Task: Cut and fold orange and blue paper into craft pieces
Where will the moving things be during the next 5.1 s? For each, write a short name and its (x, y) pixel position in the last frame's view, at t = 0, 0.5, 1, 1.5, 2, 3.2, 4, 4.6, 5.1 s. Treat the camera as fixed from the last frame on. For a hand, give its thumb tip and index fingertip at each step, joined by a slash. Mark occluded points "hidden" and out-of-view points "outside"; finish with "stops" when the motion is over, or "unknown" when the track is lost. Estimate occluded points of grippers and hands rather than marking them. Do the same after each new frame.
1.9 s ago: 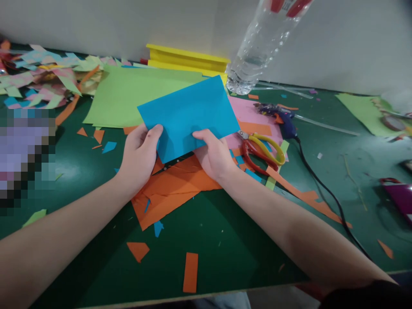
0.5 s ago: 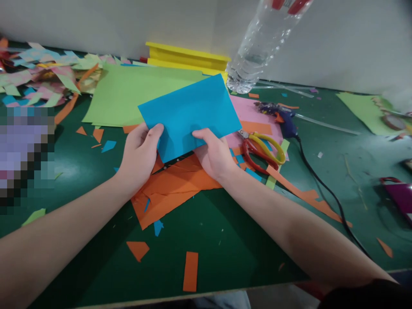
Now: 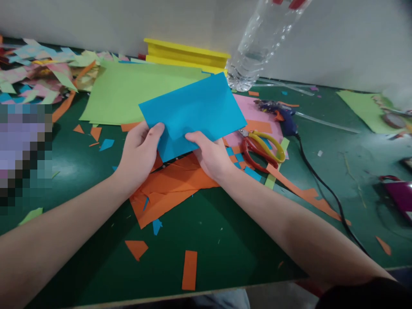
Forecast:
folded blue paper sheet: (192, 116) (191, 114) (191, 113) (178, 104) (180, 113) (162, 163) (173, 172) (171, 175) (171, 175)
left hand: (162, 123)/(145, 143) (162, 121)/(168, 123) (165, 122)/(169, 132) (152, 118)/(155, 133) (146, 116)/(152, 118) (78, 89)/(99, 91) (184, 159)/(190, 157) (189, 170)/(200, 157) (189, 170)/(199, 156)
right hand: (185, 133)/(185, 131) (183, 128)/(185, 119) (183, 126)/(194, 140) (188, 123)/(195, 148) (211, 110)/(203, 135) (192, 141)/(180, 128) (197, 141)/(191, 123) (248, 111)/(235, 92) (250, 144)/(254, 139)

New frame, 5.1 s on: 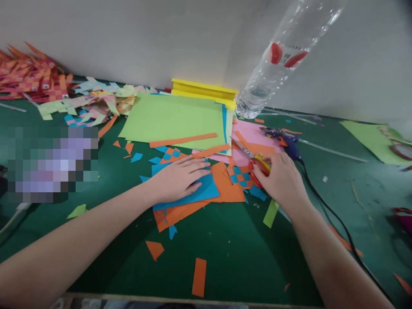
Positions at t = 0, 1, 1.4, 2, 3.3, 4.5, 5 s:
scissors with red and yellow handles: (254, 160) (261, 152) (259, 158) (252, 170) (253, 176) stops
left hand: (202, 184)/(210, 173) (201, 185)/(210, 174) (202, 185)/(211, 171) (202, 184)/(209, 171) (197, 171)/(201, 164) (195, 170)/(203, 169) (195, 170)/(201, 169)
right hand: (255, 166)/(259, 162) (262, 163)/(271, 151) (258, 173)/(265, 154) (254, 182)/(256, 166) (254, 187)/(253, 171) stops

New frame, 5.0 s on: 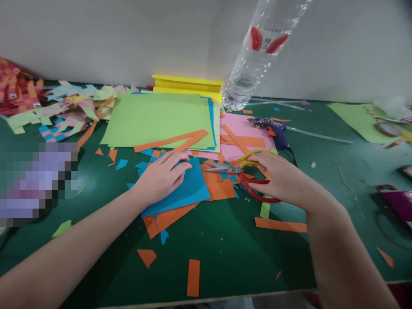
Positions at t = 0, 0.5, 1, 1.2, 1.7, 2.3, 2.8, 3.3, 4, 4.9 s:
scissors with red and yellow handles: (243, 171) (243, 171) (242, 172) (242, 173) (244, 178) (240, 189) (238, 189) (236, 190) (235, 192) (230, 195)
left hand: (183, 171)/(189, 169) (181, 167)/(187, 160) (180, 165)/(184, 158) (180, 166)/(185, 157) (180, 165)/(185, 154) (180, 164)/(186, 154) (186, 175)/(193, 172) stops
right hand: (245, 181)/(242, 165) (245, 181)/(241, 166) (246, 183)/(241, 166) (244, 185)/(241, 168) (250, 190)/(243, 170) (250, 197)/(237, 182) (246, 196)/(233, 182) (244, 196)/(233, 185) (244, 198)/(233, 186) (239, 203)/(228, 192)

